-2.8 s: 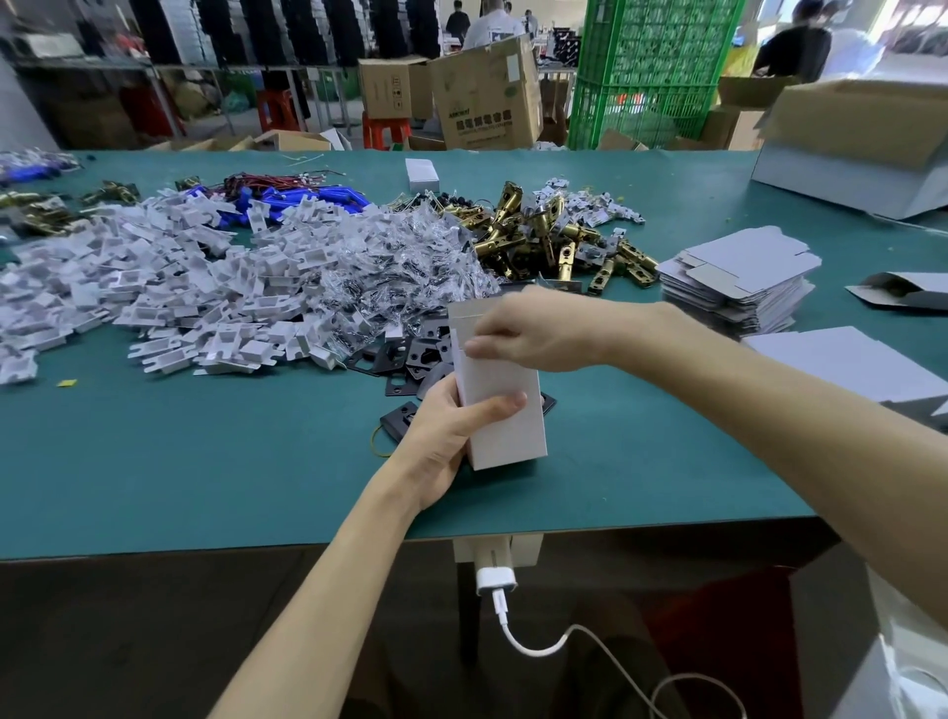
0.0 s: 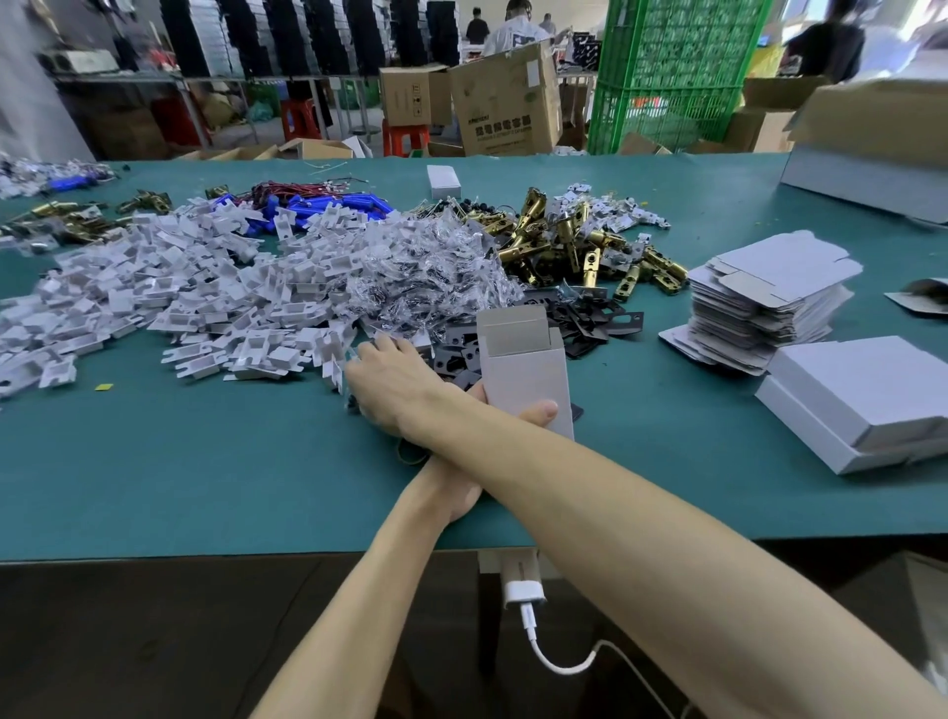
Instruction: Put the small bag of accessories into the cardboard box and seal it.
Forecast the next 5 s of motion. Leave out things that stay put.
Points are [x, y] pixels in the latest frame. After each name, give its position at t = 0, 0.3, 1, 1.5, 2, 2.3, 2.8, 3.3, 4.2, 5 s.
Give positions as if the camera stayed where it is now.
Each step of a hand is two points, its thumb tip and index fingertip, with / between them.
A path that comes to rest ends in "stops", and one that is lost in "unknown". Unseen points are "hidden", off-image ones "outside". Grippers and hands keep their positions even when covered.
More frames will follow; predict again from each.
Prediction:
white cardboard box: hidden hidden [541, 405] [541, 404] [536, 406] [535, 410] [543, 450] [544, 451] [539, 463] [536, 460]
right hand: [369, 380]/[359, 363] [355, 387]/[361, 383] [559, 308]/[551, 306] [553, 332]/[541, 349] [561, 368]/[555, 332] [563, 371]/[550, 350] [561, 382]/[543, 396] [556, 381]/[564, 351] [556, 386]/[545, 391] [530, 415]/[530, 368]

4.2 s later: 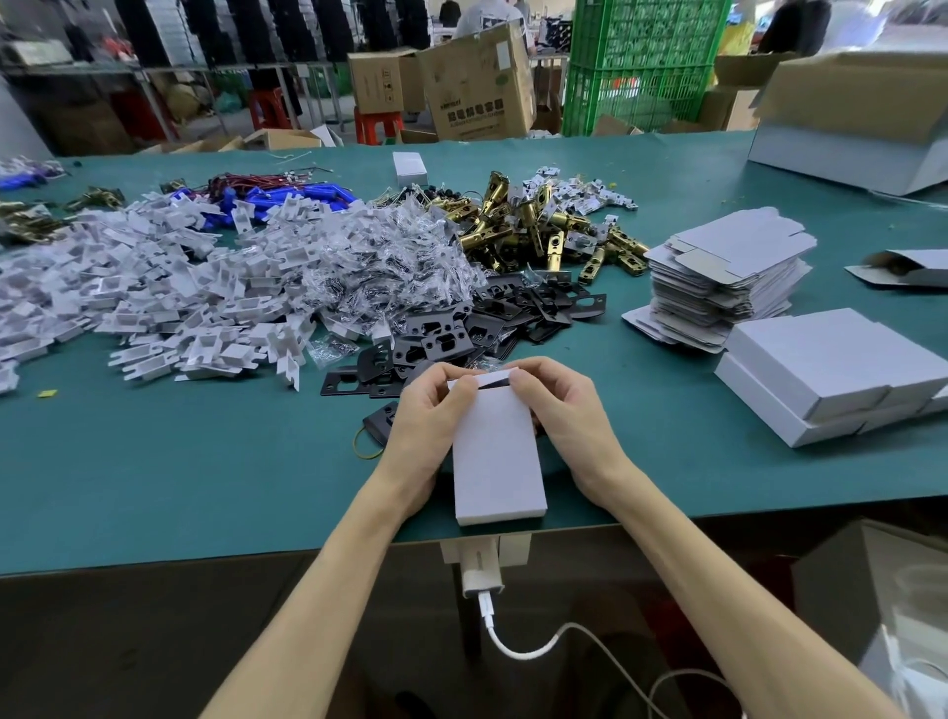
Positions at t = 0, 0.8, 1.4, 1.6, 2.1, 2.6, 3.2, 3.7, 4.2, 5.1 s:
left hand: [478, 376]/[480, 385] [468, 371]/[479, 375] [479, 371]/[485, 377] [476, 374]/[473, 387] [475, 374]/[469, 390] [480, 376]/[484, 382] [499, 374]/[469, 383] [501, 369]/[474, 377] [498, 366]/[476, 379] [503, 386]/[504, 361]
right hand: [511, 372]/[501, 377] [483, 402]/[484, 355] [494, 390]/[484, 357] [483, 402]/[481, 351] [489, 393]/[483, 353] [498, 388]/[489, 353] [491, 402]/[493, 348] [493, 398]/[518, 373] [495, 396]/[521, 381] [510, 375]/[517, 361]

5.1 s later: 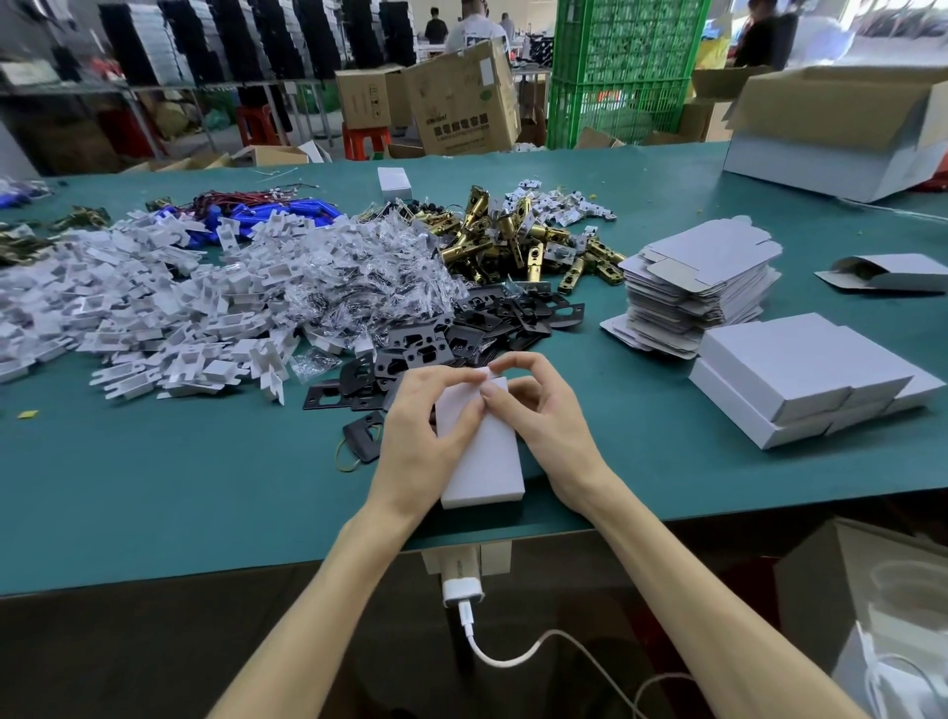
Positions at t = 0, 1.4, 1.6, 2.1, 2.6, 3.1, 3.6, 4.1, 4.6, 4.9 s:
white cardboard box: [480, 445] [483, 441] [485, 440] [485, 438] [473, 444] [466, 442] [495, 429] [496, 417] [539, 428] [635, 399]
left hand: [480, 396]/[480, 372] [472, 380]/[468, 380] [471, 380]/[475, 370] [469, 381]/[477, 372] [467, 381]/[475, 379] [457, 380]/[455, 387] [461, 377]/[471, 373] [450, 372]/[454, 366] [481, 392]/[484, 386] [470, 395]/[485, 390]
right hand: [486, 385]/[493, 372] [483, 390]/[483, 370] [484, 390]/[484, 371] [484, 388]/[488, 371] [480, 389]/[488, 381] [491, 382]/[499, 383] [510, 368]/[515, 374] [507, 362]/[522, 345] [497, 451]/[523, 379] [626, 422]/[633, 392]

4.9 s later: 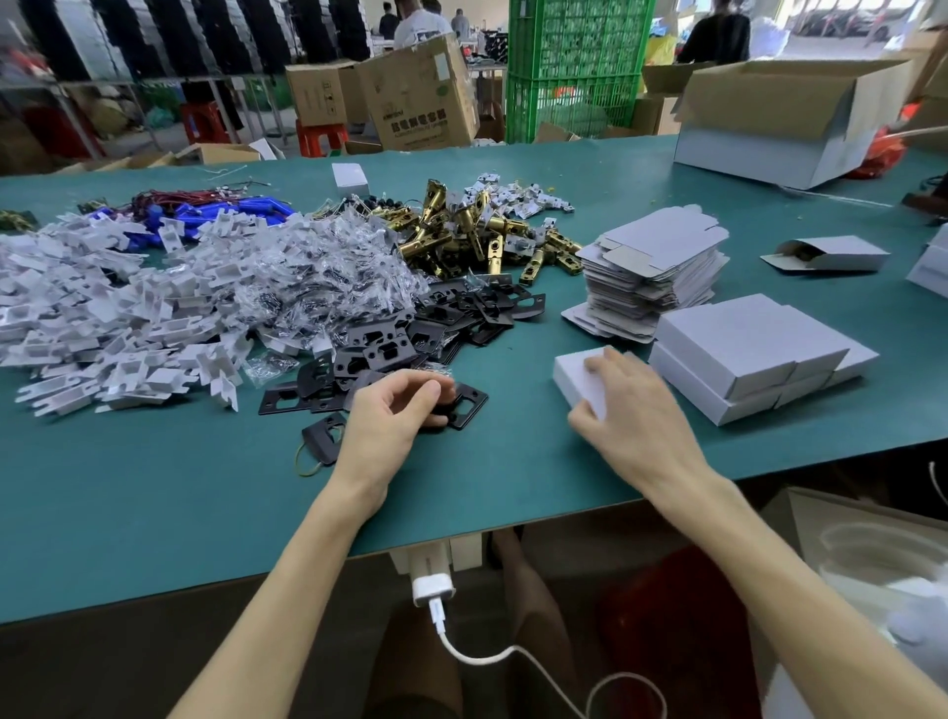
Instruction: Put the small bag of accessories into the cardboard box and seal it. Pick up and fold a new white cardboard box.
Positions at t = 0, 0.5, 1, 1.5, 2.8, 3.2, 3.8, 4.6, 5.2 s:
white cardboard box: [587, 379] [702, 374] stops
white cardboard box blank: [661, 239] [661, 239] [661, 239] [661, 239] [661, 239] [661, 239] [661, 239] [506, 256] [396, 307]
left hand: [433, 389]/[448, 383] [431, 394]/[448, 383] [426, 396]/[448, 385] [424, 397]/[446, 389] [460, 420]/[463, 389] [457, 416]/[456, 392] [442, 400]/[443, 405] [423, 362]/[440, 361] [380, 290]/[418, 290]
right hand: [589, 408]/[595, 378] [574, 392]/[570, 349] [604, 378]/[588, 332] [628, 383]/[599, 343] [564, 396]/[550, 377] [561, 397]/[549, 384] [587, 313]/[590, 280] [566, 307]/[530, 270] [452, 359]/[460, 309]

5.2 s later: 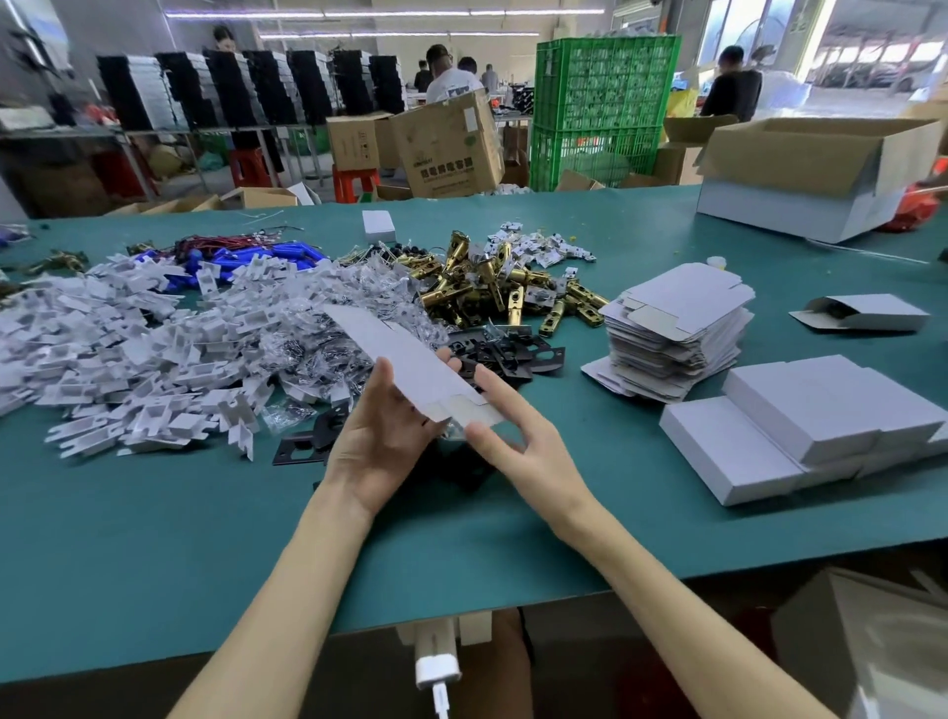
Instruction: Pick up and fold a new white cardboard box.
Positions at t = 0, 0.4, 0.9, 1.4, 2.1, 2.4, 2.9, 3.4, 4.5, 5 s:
white cardboard box blank: [413, 368] [417, 373] [428, 380] [421, 379] [438, 386] [457, 403] [470, 422] [489, 414] [488, 462] [474, 457]
left hand: [398, 354]/[436, 347] [456, 403]/[472, 361] [473, 437]/[469, 360] [464, 422]/[469, 360] [444, 383]/[464, 380] [459, 404]/[464, 394] [454, 398]/[472, 412] [460, 409]/[470, 396] [464, 400]/[474, 414] [438, 387]/[448, 419]
right hand: [467, 422]/[477, 368] [482, 441]/[472, 406] [484, 430]/[476, 404] [487, 425]/[479, 405] [489, 422]/[473, 412] [504, 398]/[486, 426] [501, 404]/[513, 447] [519, 396]/[513, 386] [511, 402]/[504, 426] [495, 399]/[489, 396]

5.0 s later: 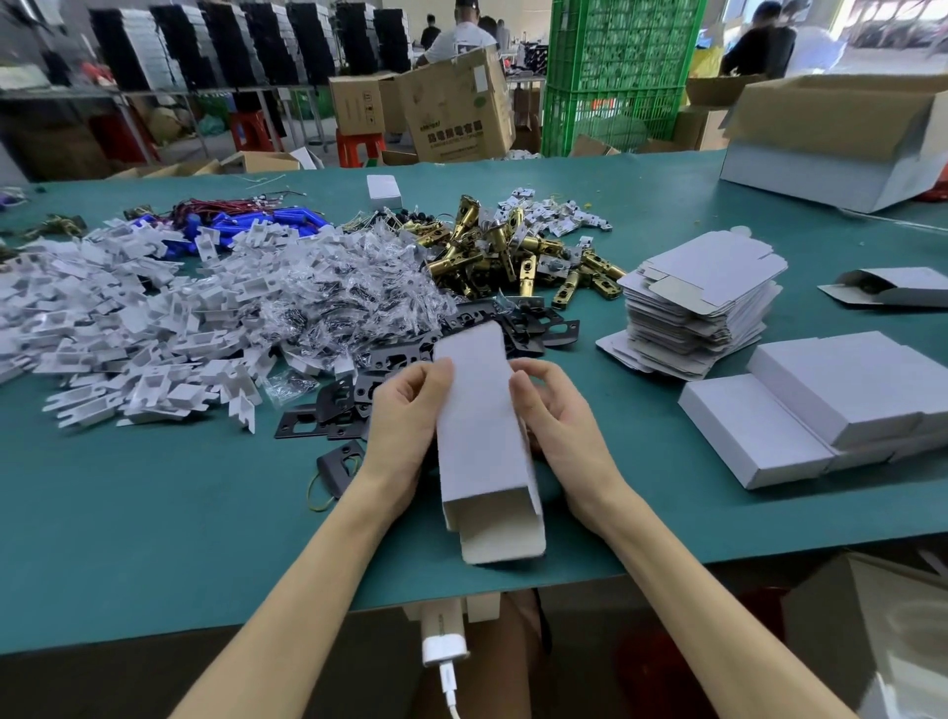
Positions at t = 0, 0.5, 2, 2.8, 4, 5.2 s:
white cardboard box blank: [484, 434] [439, 332] [496, 390] [496, 387] [531, 353] [530, 348]
left hand: [447, 360]/[457, 394] [374, 338]/[386, 325] [488, 390]/[489, 379] [482, 382]/[483, 375] [488, 391]/[486, 360] [486, 384]/[484, 359]
right hand: [509, 374]/[501, 370] [515, 374]/[522, 365] [527, 381]/[524, 377] [525, 379]/[522, 379] [521, 384]/[537, 359] [528, 375]/[517, 364]

